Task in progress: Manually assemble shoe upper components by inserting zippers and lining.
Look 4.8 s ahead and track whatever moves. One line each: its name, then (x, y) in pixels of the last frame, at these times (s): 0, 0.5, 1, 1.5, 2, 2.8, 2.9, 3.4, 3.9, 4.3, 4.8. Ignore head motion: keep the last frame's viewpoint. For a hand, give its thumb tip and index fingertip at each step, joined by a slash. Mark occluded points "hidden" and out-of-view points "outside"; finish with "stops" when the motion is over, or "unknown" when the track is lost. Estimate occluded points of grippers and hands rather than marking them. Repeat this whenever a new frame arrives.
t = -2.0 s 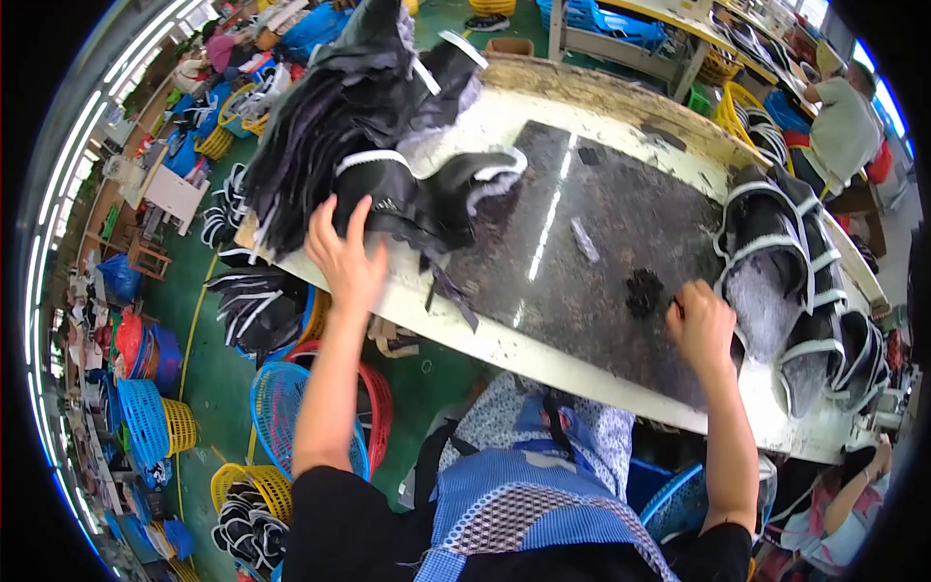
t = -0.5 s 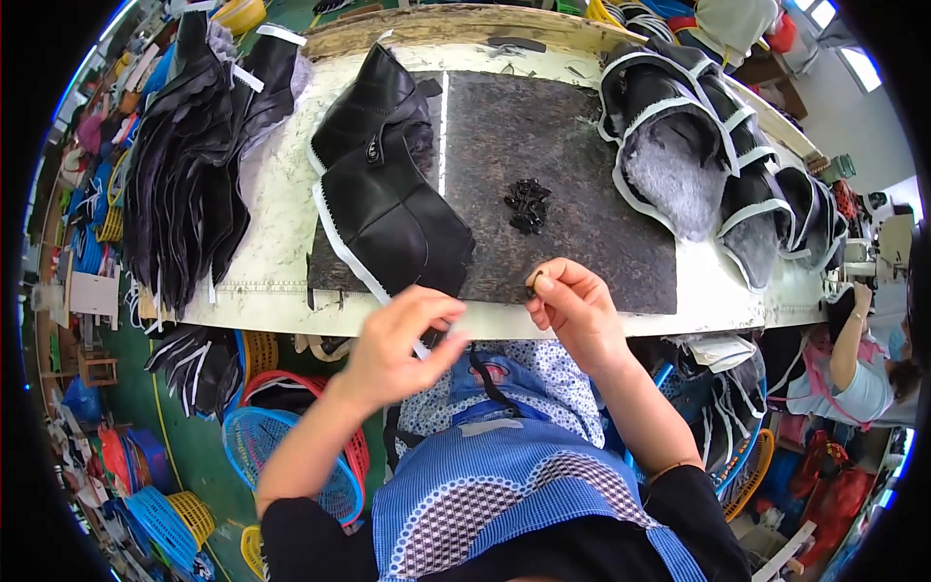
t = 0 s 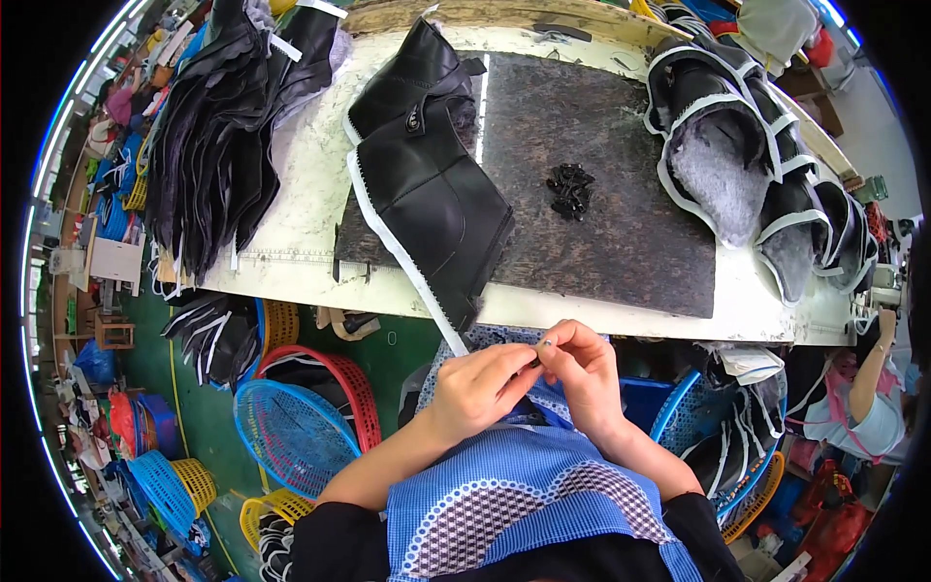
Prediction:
black fur-lined boot upper: (422, 182) (425, 182) (457, 168) (475, 165) (484, 139) (476, 121) (473, 121) (464, 76) (342, 160) (453, 130) (443, 202)
small black zipper slider: (541, 348) (595, 342) (550, 307) (569, 311) (608, 273) (601, 235) (598, 235) hidden hidden hidden hidden
left hand: (532, 368)/(529, 353) (430, 323)/(448, 300) (523, 298)/(518, 290) (528, 302)/(545, 306) (551, 251)/(562, 242) (586, 243)/(595, 243) (585, 246)/(591, 244) (560, 150)/(574, 121) unknown
right hand: (542, 350)/(542, 351) (601, 337)/(597, 337) (550, 314)/(550, 314) (579, 300)/(580, 300) (609, 285)/(615, 271) (616, 230)/(626, 221) (609, 235)/(617, 227) (631, 193)/(636, 156) (483, 181)/(476, 161) (552, 192)/(539, 171) (517, 269)/(511, 254)

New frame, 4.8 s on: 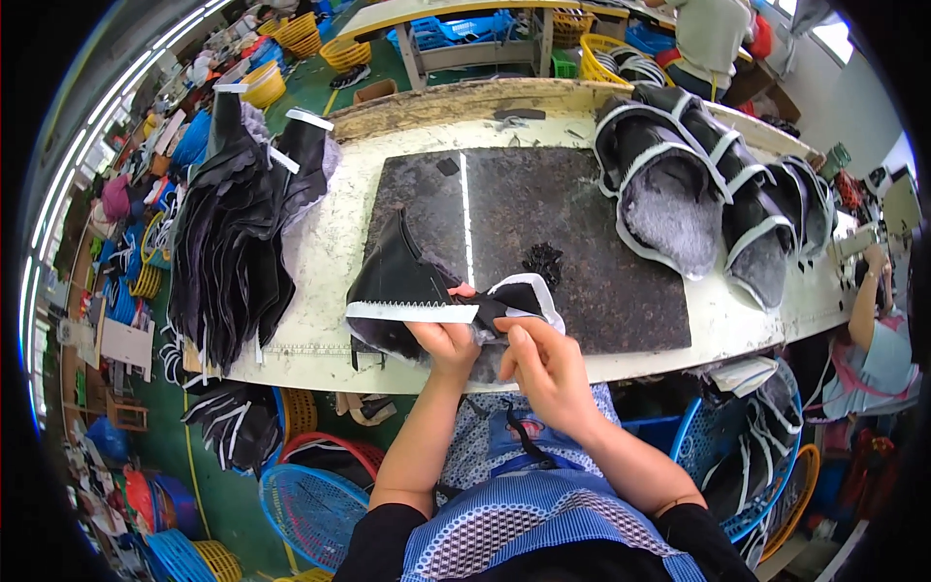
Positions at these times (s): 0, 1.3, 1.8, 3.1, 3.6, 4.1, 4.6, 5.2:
black fur-lined boot upper: (436, 298) (439, 302) (441, 302) (451, 332) (463, 338) (446, 340) (444, 388) (440, 397)
small black zipper slider: hidden (421, 346) (425, 347) hidden hidden hidden (501, 315) (479, 311)
left hand: (449, 301)/(428, 283) (419, 364)/(418, 350) (425, 364)/(421, 354) (440, 351)/(442, 359) (447, 376)/(451, 371) (463, 402)/(469, 379) (455, 429)/(445, 379) (422, 407)/(460, 375)
right hand: (504, 342)/(500, 330) (436, 319)/(425, 327) (434, 325)/(432, 339) (468, 340)/(475, 331) (478, 341)/(493, 336) (477, 381)/(492, 377) (486, 370)/(495, 345) (469, 367)/(491, 340)

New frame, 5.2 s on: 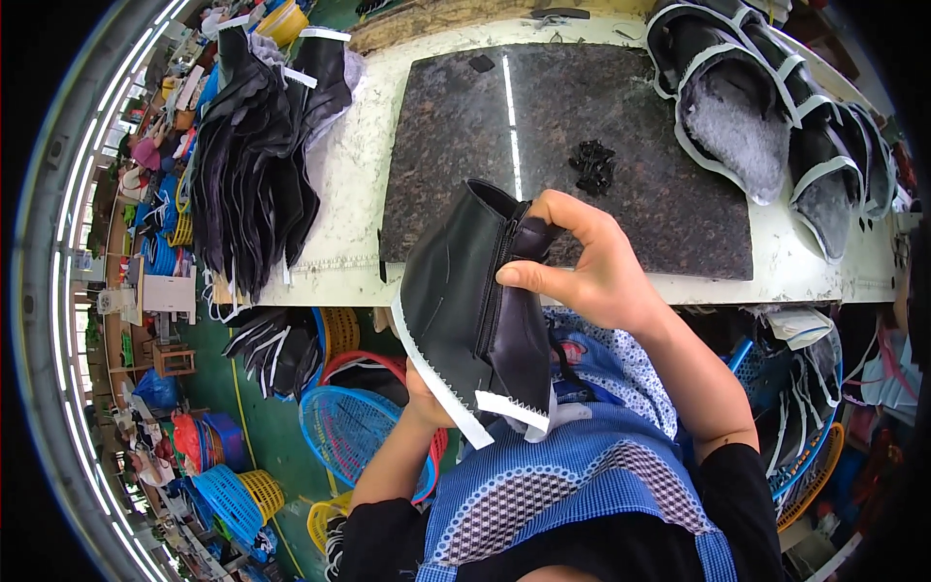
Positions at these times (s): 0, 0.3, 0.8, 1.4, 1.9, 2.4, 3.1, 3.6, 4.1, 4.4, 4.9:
black fur-lined boot upper: (473, 313) (499, 304) (766, 199) (748, 124) (764, 134) stops
black fur-lined boot upper: hidden hidden hidden hidden (277, 85) (425, 83) (477, 118) (481, 123) (481, 123) (490, 121) (480, 121)
black fur-lined boot upper: hidden hidden hidden hidden (222, 170) (324, 140) stops
bunch of black boot uppers: hidden hidden hidden (248, 178) (281, 109) (429, 165) (430, 200) stops
small black zipper slider: (519, 212) (563, 211) hidden hidden hidden hidden hidden hidden hidden hidden hidden
small black zipper slider: hidden hidden hidden hidden hidden hidden (641, 156) (619, 265) (660, 293) (658, 273) (602, 248)
left hand: (453, 324)/(499, 289) (494, 347)/(526, 267) (662, 425)/(680, 399) (237, 233)/(195, 221) (340, 186)/(318, 155) (446, 172)/(413, 139) (522, 238)/(525, 223) (608, 264)/(623, 278) (580, 284)/(584, 262) (554, 242)/(554, 234) (557, 254)/(572, 252)
right hand: (507, 278)/(533, 248) (561, 275)/(608, 184) (817, 180)/(803, 126) (828, 157)/(849, 126) (660, 187)/(645, 160) (608, 192)/(601, 165) (645, 161)/(642, 162) (628, 266)/(619, 262) (671, 279)/(665, 286) (666, 268)/(660, 267) (611, 232)/(606, 237)

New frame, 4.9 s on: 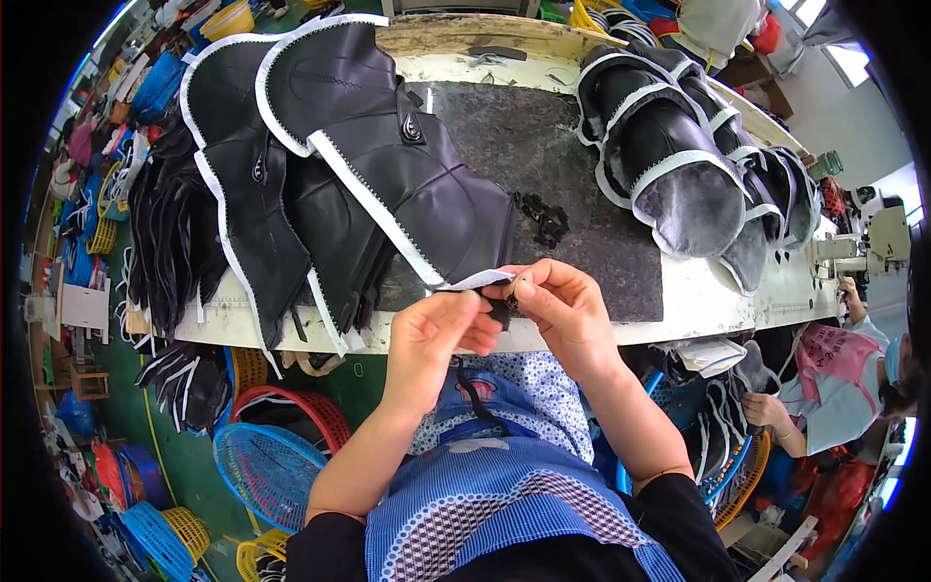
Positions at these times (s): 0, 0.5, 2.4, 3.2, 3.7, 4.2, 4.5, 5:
black fur-lined boot upper: (400, 167) (408, 162) (363, 39) (464, 212) (440, 221) (447, 212) (453, 220) (465, 220)
small black zipper slider: (512, 298) (540, 284) hidden (393, 163) (409, 206) (425, 246) (434, 268) (445, 272)
left hand: (467, 304)/(482, 301) (493, 293)/(506, 283) unknown
right hand: (521, 283)/(517, 287) (549, 278)/(549, 272) (492, 202)/(534, 130) (572, 205)/(582, 173) (512, 254)/(497, 261) (512, 220)/(492, 224) (472, 227)/(454, 233) (470, 227)/(456, 233)

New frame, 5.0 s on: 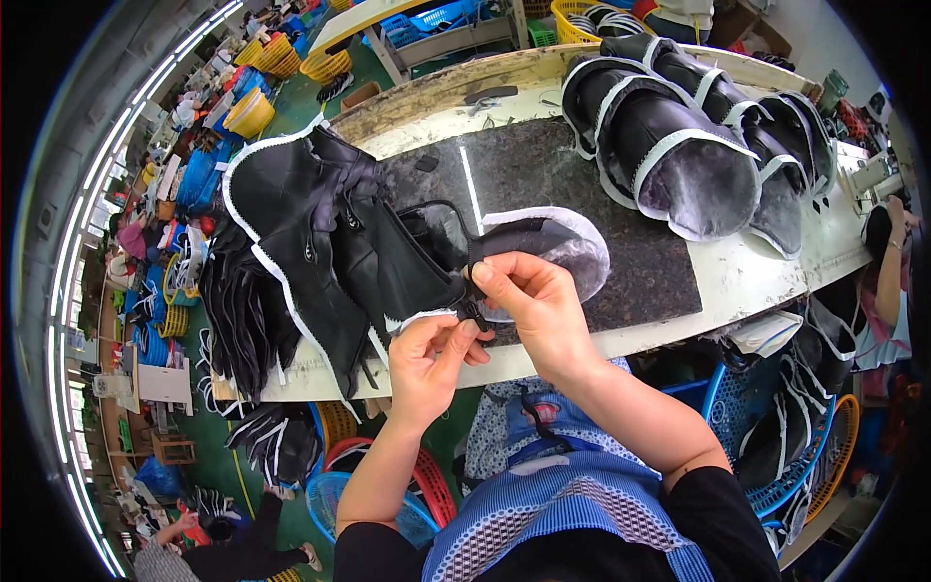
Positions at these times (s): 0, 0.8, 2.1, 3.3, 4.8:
black fur-lined boot upper: (480, 262) (476, 278) (488, 325) (475, 333) (457, 390)
left hand: (472, 328)/(466, 319) (464, 311)/(463, 313) (432, 297)/(442, 308) (452, 361)/(460, 363) (483, 415)/(482, 366)
right hand: (480, 269)/(473, 276) (480, 294)/(475, 283) (449, 281)/(472, 282) (472, 322)/(487, 322) (478, 352)/(487, 299)

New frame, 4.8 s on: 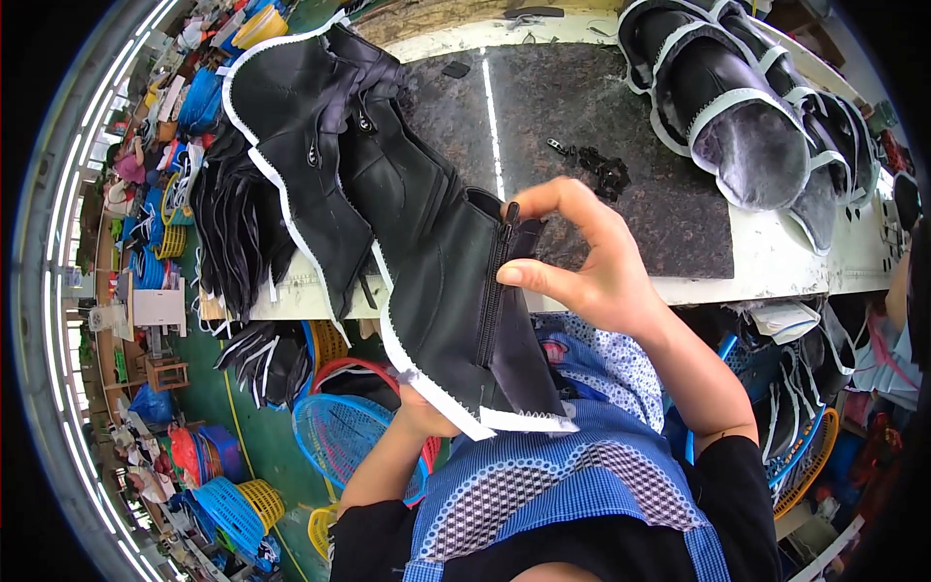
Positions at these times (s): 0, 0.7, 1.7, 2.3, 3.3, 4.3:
black fur-lined boot upper: (473, 320) (779, 217) (766, 171) stops
black fur-lined boot upper: (303, 160) (303, 160) (314, 172) (399, 201) (380, 215) (372, 203)
small black zipper slider: hidden hidden hidden (583, 193) (536, 248) (549, 255)
left hand: (498, 351)/(501, 296) (648, 418)/(673, 397) (291, 239)/(268, 216) (484, 277)/(481, 259) (503, 288)/(490, 279) (523, 253)/(530, 234)
right hand: (508, 281)/(525, 221) (810, 213)/(803, 163) (647, 201)/(636, 181) (593, 202)/(596, 194) (539, 242)/(537, 243) (559, 263)/(558, 246)

